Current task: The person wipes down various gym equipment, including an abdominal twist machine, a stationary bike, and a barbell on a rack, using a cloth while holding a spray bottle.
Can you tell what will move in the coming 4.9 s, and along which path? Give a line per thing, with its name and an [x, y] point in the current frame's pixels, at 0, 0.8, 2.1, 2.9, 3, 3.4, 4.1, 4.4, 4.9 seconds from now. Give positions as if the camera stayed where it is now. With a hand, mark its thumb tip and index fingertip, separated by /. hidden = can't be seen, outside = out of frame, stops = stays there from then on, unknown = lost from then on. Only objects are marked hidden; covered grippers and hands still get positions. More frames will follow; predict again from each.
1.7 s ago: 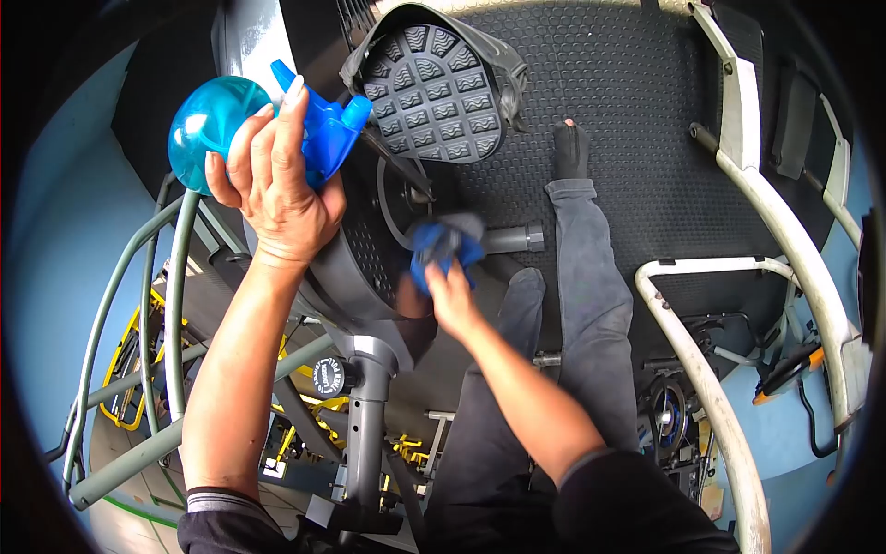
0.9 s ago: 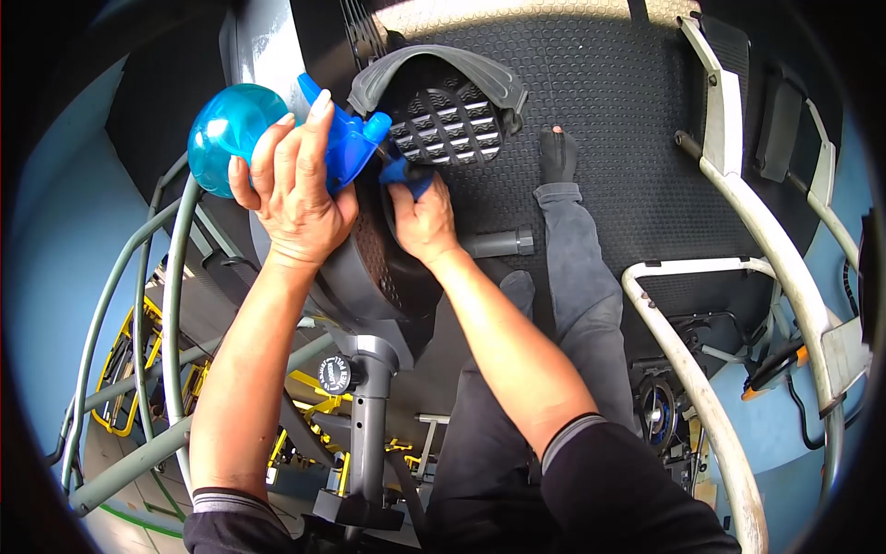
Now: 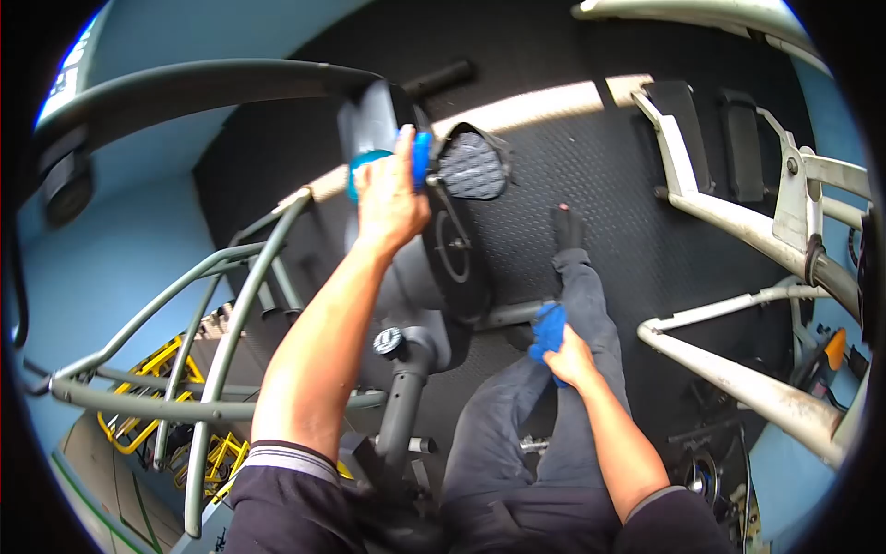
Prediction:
blue spray bottle: [381, 168] [112, 531] [234, 346] [244, 352] [242, 352] [238, 349] [247, 349] [259, 351] [230, 353]
blue and gray cloth: [550, 334] outside [329, 105] [270, 80] [215, 110] [196, 86] hidden [115, 172] [30, 231]
right hand: [546, 353]/[555, 331] outside [318, 93]/[330, 73] [258, 87]/[270, 36] [207, 108]/[201, 84] [193, 89]/[187, 68] unknown

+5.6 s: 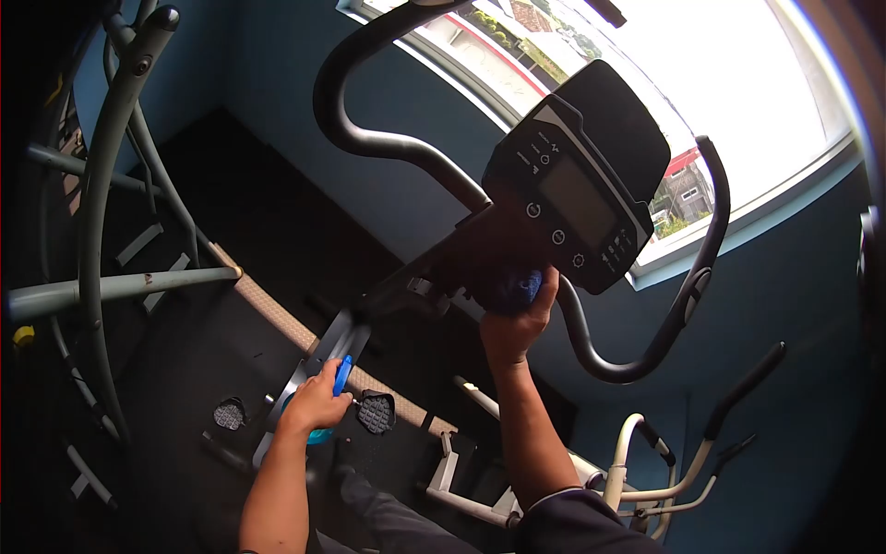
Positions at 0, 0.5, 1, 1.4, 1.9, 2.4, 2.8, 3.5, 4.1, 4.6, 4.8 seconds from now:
blue spray bottle: [334, 399] [329, 397] [332, 400] [331, 400] [405, 433] [619, 441] [613, 420] [346, 536] [360, 527] outside outside
blue and gray cloth: [509, 288] [495, 293] [513, 286] [608, 417] [666, 328] [669, 317] [692, 134] [666, 130] [641, 131] [411, 326] [446, 212]
left hand: [346, 398]/[333, 363] [344, 398]/[330, 362] [346, 399]/[335, 363] [341, 402]/[335, 364] [420, 440]/[402, 378] [637, 432]/[640, 388] [642, 409]/[628, 355] [354, 521]/[308, 475] [371, 514]/[334, 473] [309, 547]/[269, 506] outside/[263, 547]
right hand: [512, 280]/[554, 263] [472, 295]/[517, 273] [534, 284]/[551, 252] [620, 412]/[637, 385] [659, 315]/[696, 318] [659, 309]/[696, 303] [691, 141]/[698, 130] [635, 186]/[645, 120] [630, 173]/[623, 142] [451, 298]/[447, 270] [434, 222]/[448, 198]

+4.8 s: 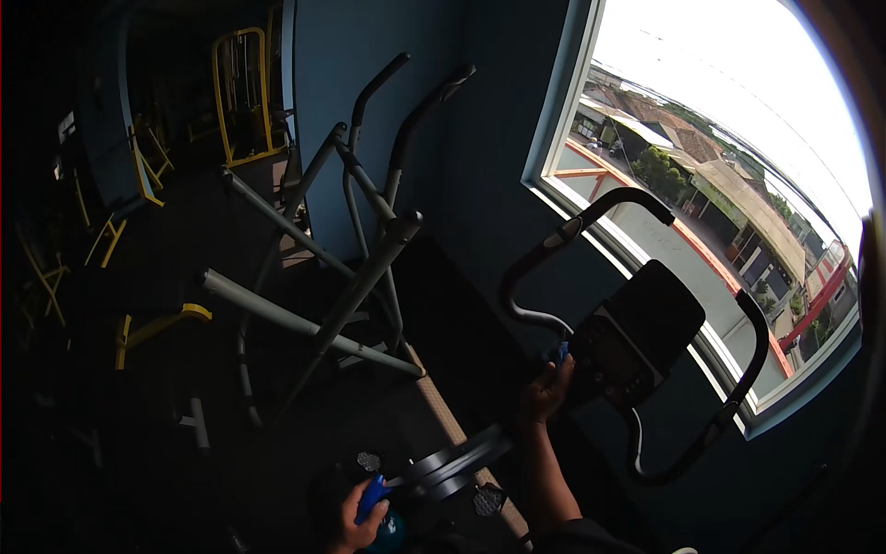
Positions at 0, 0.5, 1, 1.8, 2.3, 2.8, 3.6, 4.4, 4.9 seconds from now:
blue spray bottle: [378, 511] [367, 512] [383, 486] [456, 480] [362, 522] outside outside [150, 513] [68, 409]
blue and gray cloth: [556, 360] [503, 282] [552, 258] [646, 204] [506, 406] [313, 521] outside [180, 505] [102, 423]
left hand: [387, 505]/[382, 483] [378, 510]/[368, 486] [396, 478]/[391, 451] [464, 471]/[457, 445] [379, 522]/[365, 472] [306, 552]/[302, 514] outside [163, 509]/[156, 493] [79, 404]/[72, 377]
right hand: [548, 364]/[560, 353] [529, 269]/[534, 269] [511, 248]/[558, 239] [645, 216]/[659, 212] [511, 416]/[516, 390] [315, 531]/[314, 512] outside [198, 523]/[207, 512] [92, 418]/[91, 405]

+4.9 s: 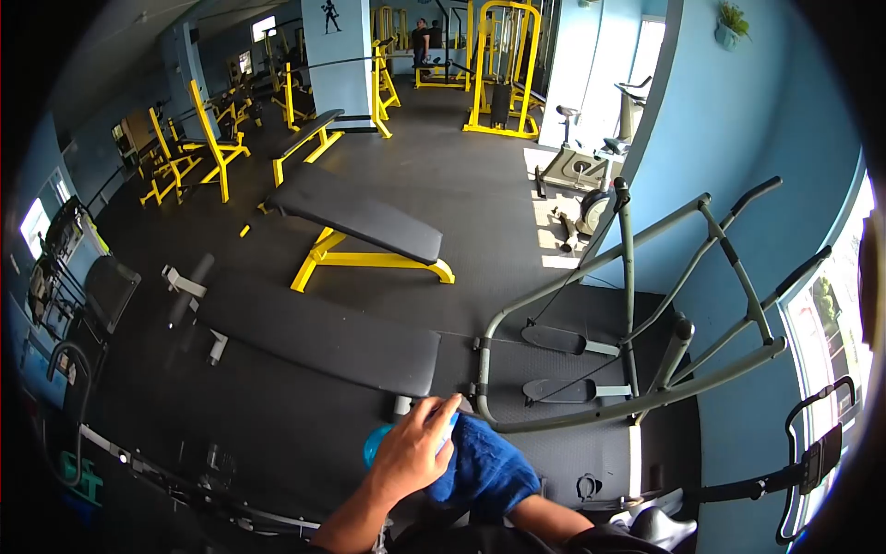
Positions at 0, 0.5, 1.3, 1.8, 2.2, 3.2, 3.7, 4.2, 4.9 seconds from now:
blue spray bottle: [401, 443] [446, 335] [480, 190] [464, 156] [448, 135] [376, 127] [345, 116] [329, 99] [332, 92]
blue and gray cloth: [483, 468] [513, 312] [502, 194] [516, 159] [491, 117] [396, 113] [353, 93] [363, 95] [369, 71]
left hand: [448, 441]/[457, 400] [457, 329]/[445, 290] [489, 193]/[481, 178] [468, 157]/[463, 149] [449, 134]/[439, 130] [377, 125]/[368, 128] [346, 114]/[339, 117] [333, 97]/[328, 98] [335, 91]/[333, 91]
right hand: [446, 452]/[440, 427] [496, 327]/[477, 303] [480, 200]/[477, 189] [499, 161]/[501, 156] [484, 123]/[480, 118] [390, 116]/[388, 115] [349, 94]/[348, 93] [358, 96]/[357, 98] [370, 68]/[369, 69]

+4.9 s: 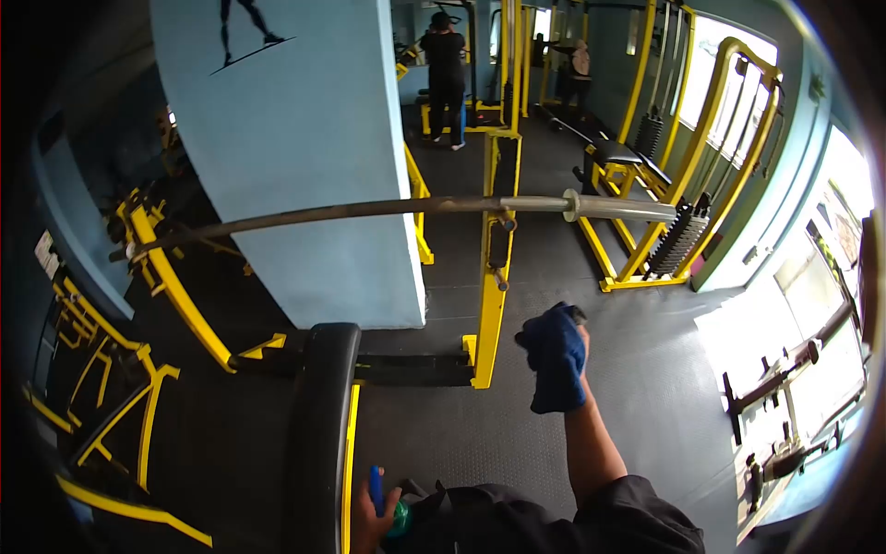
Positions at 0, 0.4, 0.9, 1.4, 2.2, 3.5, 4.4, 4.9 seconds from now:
blue spray bottle: [388, 506] [477, 374] [505, 331] [472, 347] [391, 394] [305, 409] [240, 381] [226, 425]
blue and gray cloth: [554, 356] [588, 216] [654, 220] [599, 216] [536, 222] [398, 213] [175, 246] [147, 258]
left hand: [398, 494]/[378, 475] [495, 374]/[485, 348] [523, 324]/[499, 310] [492, 336]/[470, 318] [408, 382]/[392, 365] [310, 389]/[293, 382] [241, 367]/[239, 368] [227, 414]/[222, 420]
right hand: [549, 325]/[541, 327] [587, 210]/[587, 202] [649, 192]/[649, 195] [580, 215]/[590, 206] [531, 223]/[537, 219] [378, 194]/[389, 193] [160, 249]/[163, 239] [148, 274]/[143, 269]

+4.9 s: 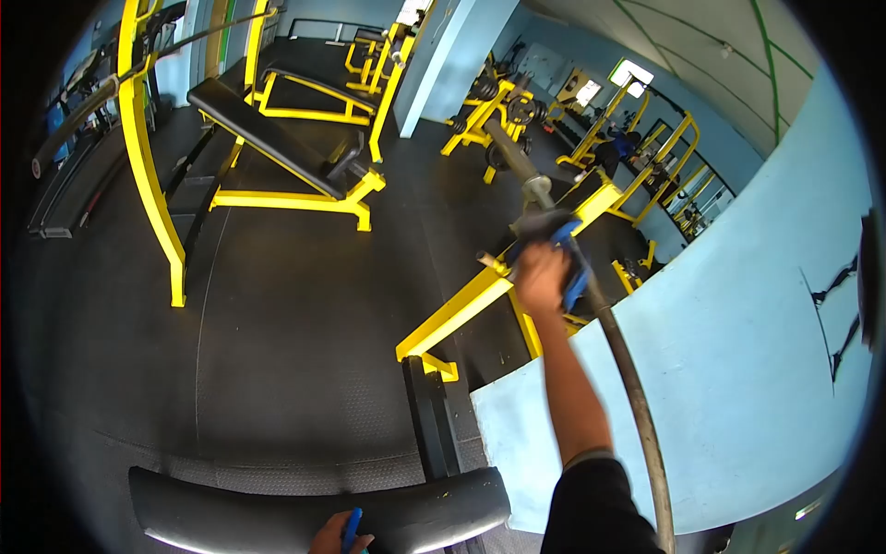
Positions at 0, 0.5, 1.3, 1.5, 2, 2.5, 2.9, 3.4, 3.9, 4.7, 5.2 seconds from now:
blue spray bottle: [352, 533] outside hidden hidden hidden hidden hidden [121, 331] [251, 314] [376, 192] [362, 160]
blue and gray cloth: [554, 255] outside hidden hidden hidden hidden hidden [91, 384] [251, 350] [510, 146] [514, 159]
left hand: [370, 539]/[351, 511] outside unknown
right hand: [526, 263]/[531, 249] outside unknown

